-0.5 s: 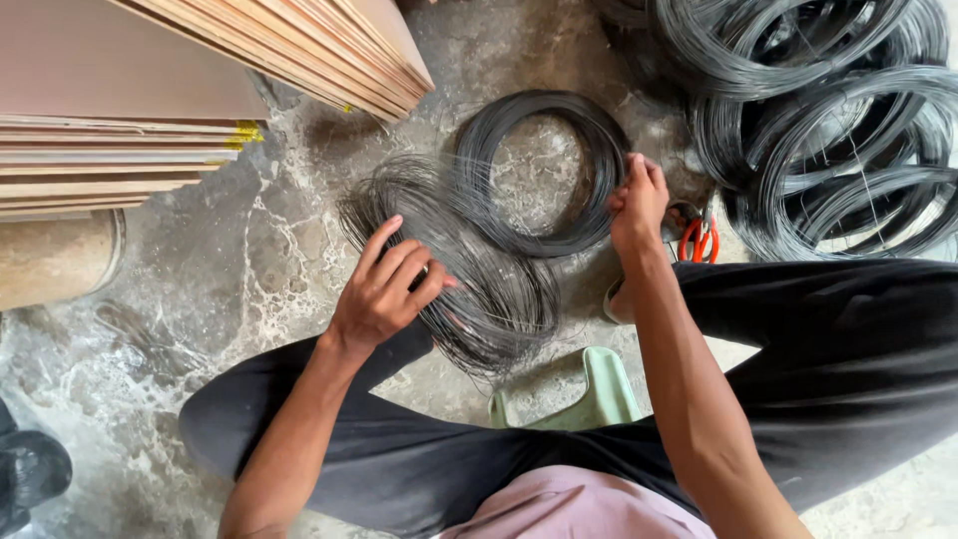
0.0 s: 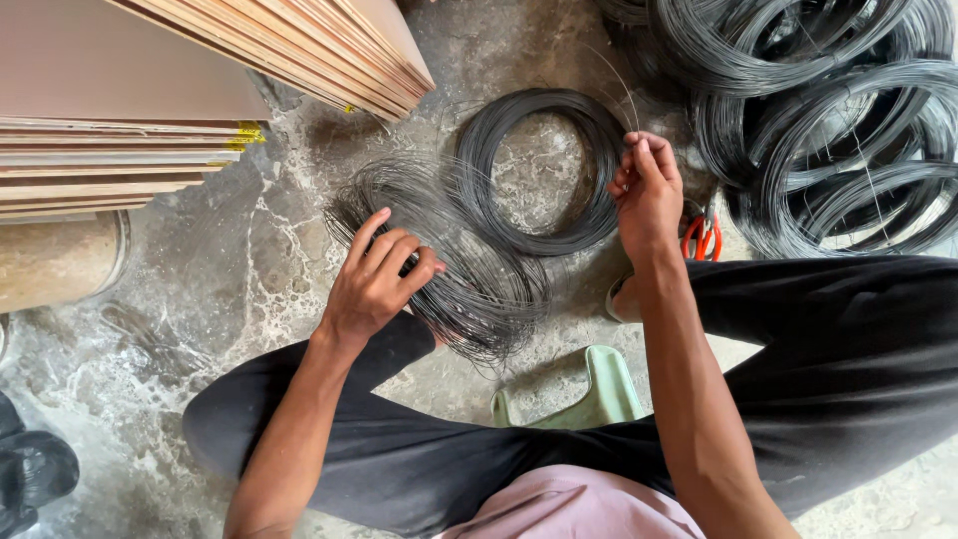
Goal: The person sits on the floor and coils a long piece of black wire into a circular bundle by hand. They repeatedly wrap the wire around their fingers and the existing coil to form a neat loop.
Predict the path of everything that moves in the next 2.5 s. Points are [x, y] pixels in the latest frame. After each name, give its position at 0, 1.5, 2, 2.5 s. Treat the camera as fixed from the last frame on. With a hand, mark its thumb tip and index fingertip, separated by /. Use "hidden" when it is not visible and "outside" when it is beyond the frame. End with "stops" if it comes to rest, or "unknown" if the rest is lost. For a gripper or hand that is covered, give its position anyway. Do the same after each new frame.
loose coil of thin black wire: [442, 262] [434, 261] [469, 261] [445, 266]
left hand: [442, 256]/[425, 254] [432, 251]/[413, 251] [453, 241]/[449, 242] [419, 249]/[432, 255]
right hand: [642, 142]/[632, 134] [556, 178]/[547, 172] [516, 246]/[513, 238] [530, 189]/[557, 166]

